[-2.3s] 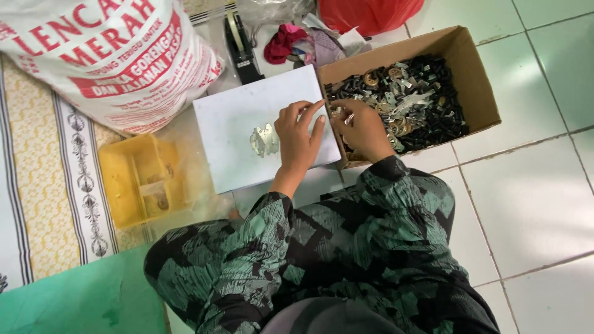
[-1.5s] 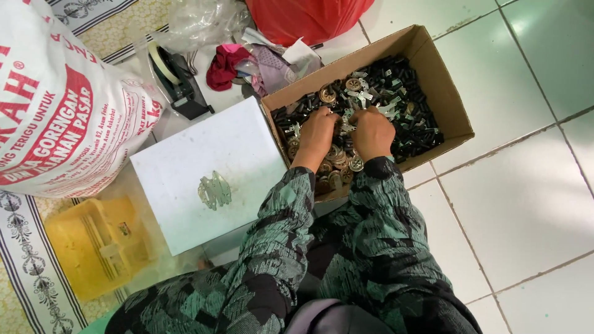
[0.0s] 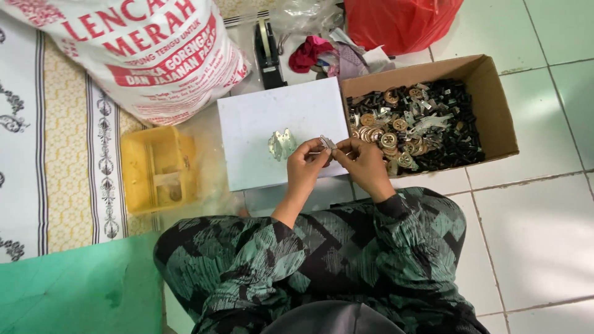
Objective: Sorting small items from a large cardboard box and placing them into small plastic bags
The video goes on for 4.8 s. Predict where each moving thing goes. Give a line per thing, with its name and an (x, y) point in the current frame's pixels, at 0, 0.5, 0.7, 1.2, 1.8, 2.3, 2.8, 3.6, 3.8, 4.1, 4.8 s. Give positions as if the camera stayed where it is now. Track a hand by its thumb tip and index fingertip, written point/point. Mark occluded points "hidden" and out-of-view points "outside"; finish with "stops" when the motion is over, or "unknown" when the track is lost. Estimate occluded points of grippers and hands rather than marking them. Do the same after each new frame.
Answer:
flat silver metal piece: (328, 144) (298, 158) (299, 158) (296, 138) stops
left hand: (328, 151)/(324, 142) (296, 162)/(292, 153) (298, 163)/(293, 153) (286, 148)/(283, 133) (292, 149)/(288, 140) (290, 150)/(288, 140) (291, 150)/(289, 140) (313, 131)/(316, 121) (362, 116)/(368, 106) (393, 114)/(393, 106) (393, 119)/(394, 114)
right hand: (336, 151)/(336, 149) (300, 167)/(301, 167) (300, 168)/(302, 169) (297, 145)/(301, 145) (299, 144)/(304, 144) (302, 147)/(302, 140) (302, 147)/(302, 141) (343, 133)/(342, 124) (404, 113)/(405, 106) (425, 116)/(426, 110) (407, 123)/(410, 117)

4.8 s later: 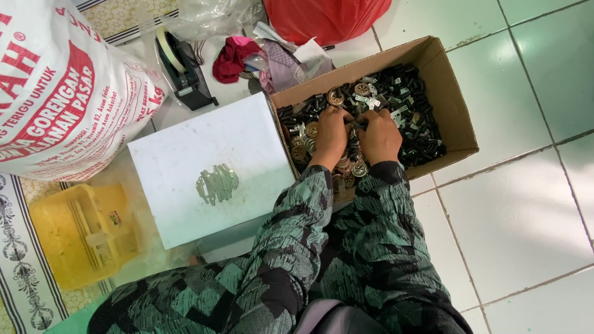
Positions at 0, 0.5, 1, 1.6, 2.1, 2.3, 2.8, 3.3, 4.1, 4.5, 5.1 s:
flat silver metal piece: hidden (359, 128) (353, 132) (316, 153) (260, 186) (253, 189) (243, 171) (246, 170) (238, 171) stops
left hand: (346, 123)/(347, 116) (354, 116)/(356, 113) (340, 122)/(342, 116) (303, 153)/(300, 139) (249, 201)/(241, 186) (241, 206)/(231, 190) (229, 196)/(222, 184) (236, 194)/(230, 186) (212, 199)/(203, 189) (217, 201)/(206, 192) (297, 163)/(300, 154)
right hand: (361, 130)/(364, 122) (361, 120)/(362, 119) (362, 125)/(362, 122) (307, 174)/(315, 164) (252, 214)/(259, 204) (247, 213)/(252, 206) (242, 184)/(247, 178) (241, 189)/(245, 182) (239, 195)/(240, 189) (239, 193)/(243, 188) (342, 144)/(343, 139)

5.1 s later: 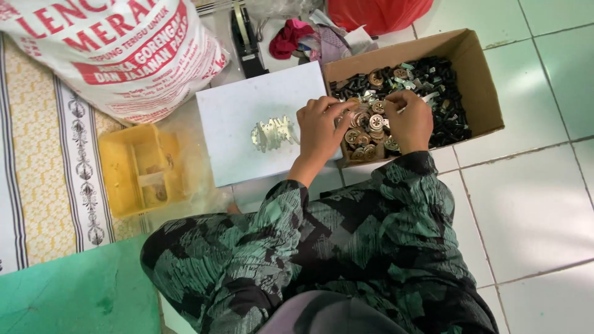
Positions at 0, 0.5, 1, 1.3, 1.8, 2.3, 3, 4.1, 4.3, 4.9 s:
flat silver metal piece: hidden hidden hidden hidden hidden (341, 118) (286, 164) (293, 139) stops
left hand: (351, 112)/(353, 107) (380, 118)/(380, 118) (385, 108)/(382, 112) (390, 117)/(392, 119) (393, 115)/(391, 114) (339, 123)/(338, 119) (286, 169)/(283, 161) (287, 146)/(284, 139) stops
right hand: (389, 103)/(389, 100) (393, 125)/(390, 122) (410, 119)/(413, 118) (413, 120)/(416, 114) (418, 111)/(418, 104) (349, 119)/(350, 116) (285, 165)/(288, 162) (294, 131)/(297, 124) (297, 133)/(299, 125) (302, 135)/(302, 130)

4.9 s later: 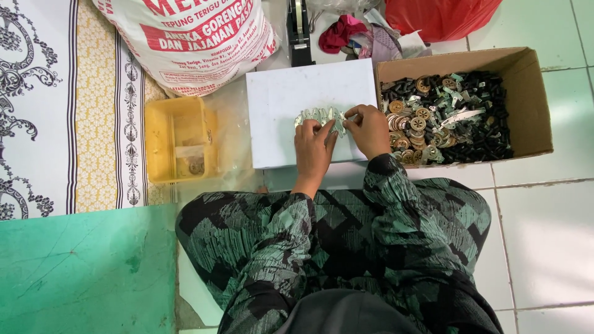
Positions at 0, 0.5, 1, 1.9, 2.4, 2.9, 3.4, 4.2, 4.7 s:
small clear plastic bag: hidden hidden hidden hidden (230, 156) (222, 136) (252, 128) (257, 164) (252, 171)
left hand: (335, 132)/(332, 123) (332, 130)/(331, 122) (239, 134)/(237, 125) (219, 154)/(220, 146) (208, 137)/(210, 130) (234, 139)/(228, 130) (210, 131)/(211, 130) (252, 146)/(251, 144) (259, 150)/(254, 147)
right hand: (347, 123)/(348, 118) (345, 122)/(347, 118) (312, 138)/(311, 135) (239, 162)/(237, 161) (228, 146)/(228, 141) (212, 102)/(217, 105) (285, 85)/(285, 80) (254, 154)/(254, 147) (244, 148)/(249, 140)

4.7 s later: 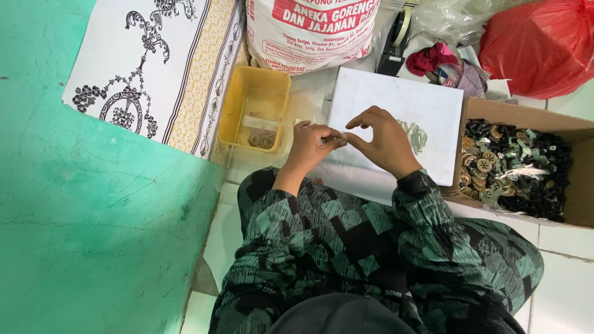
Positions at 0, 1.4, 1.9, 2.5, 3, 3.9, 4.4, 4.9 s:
small clear plastic bag: (338, 160) hidden hidden hidden (370, 166) (369, 166) (371, 166) (371, 154)
left hand: (348, 142)/(342, 138) (350, 187)/(344, 178) (350, 176)/(344, 169) (353, 166)/(351, 161) (375, 144)/(374, 143) (339, 120)/(333, 112) (381, 154)/(371, 154) (366, 139)/(364, 143)
right hand: (346, 135)/(351, 129) (286, 131)/(284, 129) (279, 140)/(278, 139) (288, 124)/(288, 116) (383, 153)/(379, 150) (407, 155)/(404, 159) (384, 149)/(375, 157) (392, 146)/(381, 153)

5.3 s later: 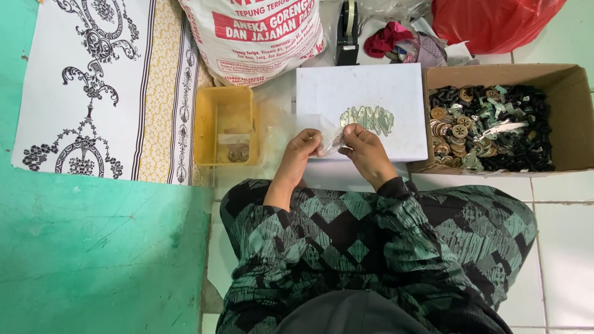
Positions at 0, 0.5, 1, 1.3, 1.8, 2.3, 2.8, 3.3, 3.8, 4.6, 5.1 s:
flat silver metal piece: (387, 121) (387, 121) (387, 121) (387, 121) hidden hidden hidden hidden hidden (386, 117) (398, 108)
small clear plastic bag: (327, 137) (322, 136) (322, 133) (317, 135) (331, 146) (337, 149) (335, 140) (344, 135) (348, 136) (356, 134) (362, 133)
left hand: (319, 134)/(321, 139) (317, 130)/(317, 136) (316, 128)/(315, 128) (314, 126)/(317, 126) (324, 133)/(325, 145) (334, 122)/(335, 126) (324, 130)/(320, 128) (341, 111)/(349, 97) (329, 118)/(332, 109) (334, 118)/(335, 112) (344, 114)/(347, 106)
right hand: (346, 128)/(341, 135) (334, 137)/(338, 127) (326, 129)/(334, 112) (315, 140)/(324, 118) (354, 118)/(343, 118) (350, 133)/(349, 145) (363, 113)/(352, 103) (354, 117)/(350, 119) (358, 121)/(349, 113) (388, 122)/(389, 118) (398, 110)/(399, 101)

